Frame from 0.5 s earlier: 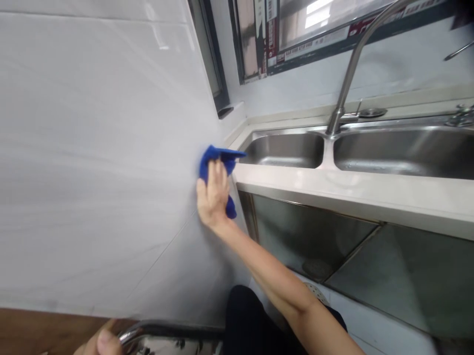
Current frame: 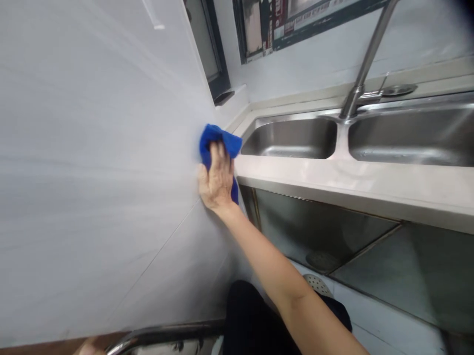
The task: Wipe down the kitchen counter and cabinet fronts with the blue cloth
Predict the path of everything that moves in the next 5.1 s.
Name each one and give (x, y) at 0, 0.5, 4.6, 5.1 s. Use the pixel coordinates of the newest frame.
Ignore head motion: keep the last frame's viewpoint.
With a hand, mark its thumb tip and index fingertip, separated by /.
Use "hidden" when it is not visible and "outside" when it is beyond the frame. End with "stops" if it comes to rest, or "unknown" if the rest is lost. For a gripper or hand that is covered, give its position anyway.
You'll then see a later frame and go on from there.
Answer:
blue cleaning cloth: (219, 150) (242, 224) hidden hidden
right hand: (200, 168)/(204, 143) (230, 225)/(240, 215) unknown

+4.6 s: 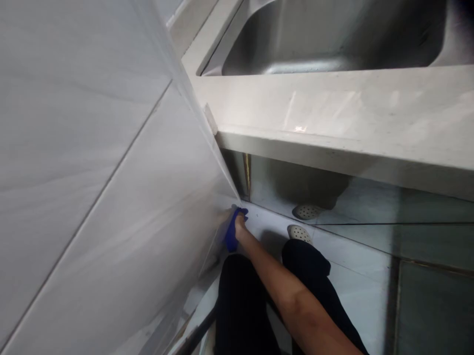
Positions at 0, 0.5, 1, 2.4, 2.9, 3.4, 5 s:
blue cleaning cloth: hidden hidden (189, 301) (247, 347) (246, 345) (221, 284) (232, 190)

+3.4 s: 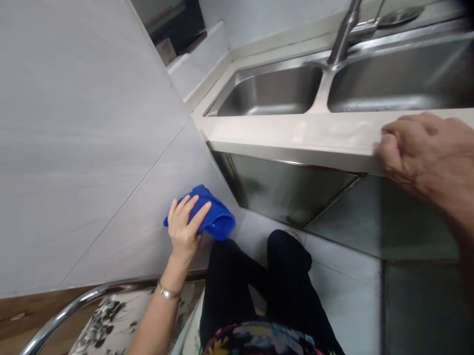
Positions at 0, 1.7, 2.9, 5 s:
blue cleaning cloth: (205, 213) (226, 185) (221, 190) (280, 123)
left hand: (202, 217)/(206, 208) (230, 197)/(232, 195) (223, 198)/(226, 197) (296, 134)/(294, 117)

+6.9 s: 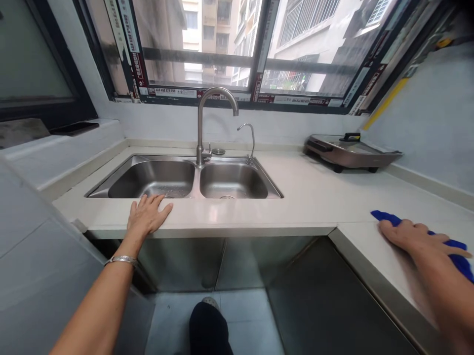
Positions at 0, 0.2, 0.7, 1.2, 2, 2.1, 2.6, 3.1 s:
blue cleaning cloth: (422, 240) (354, 214) (293, 207) (375, 221) (307, 183) (298, 179) (318, 201) outside
right hand: (384, 216)/(395, 216) (327, 200)/(338, 202) (273, 205)/(271, 196) (350, 215)/(349, 208) (286, 176)/(292, 175) (279, 175)/(282, 173) (302, 199)/(293, 194) (450, 288)/(434, 266)

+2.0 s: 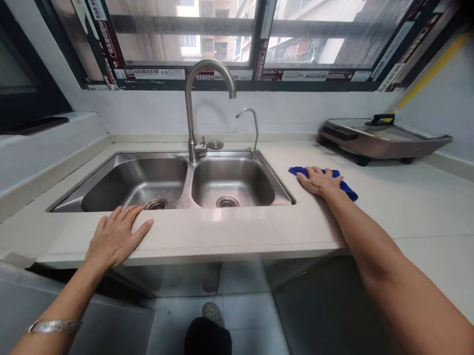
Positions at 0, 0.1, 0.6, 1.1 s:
blue cleaning cloth: (323, 180) (312, 176) (341, 207) outside
right hand: (297, 172)/(304, 171) (287, 171)/(291, 168) (319, 205)/(307, 196) outside

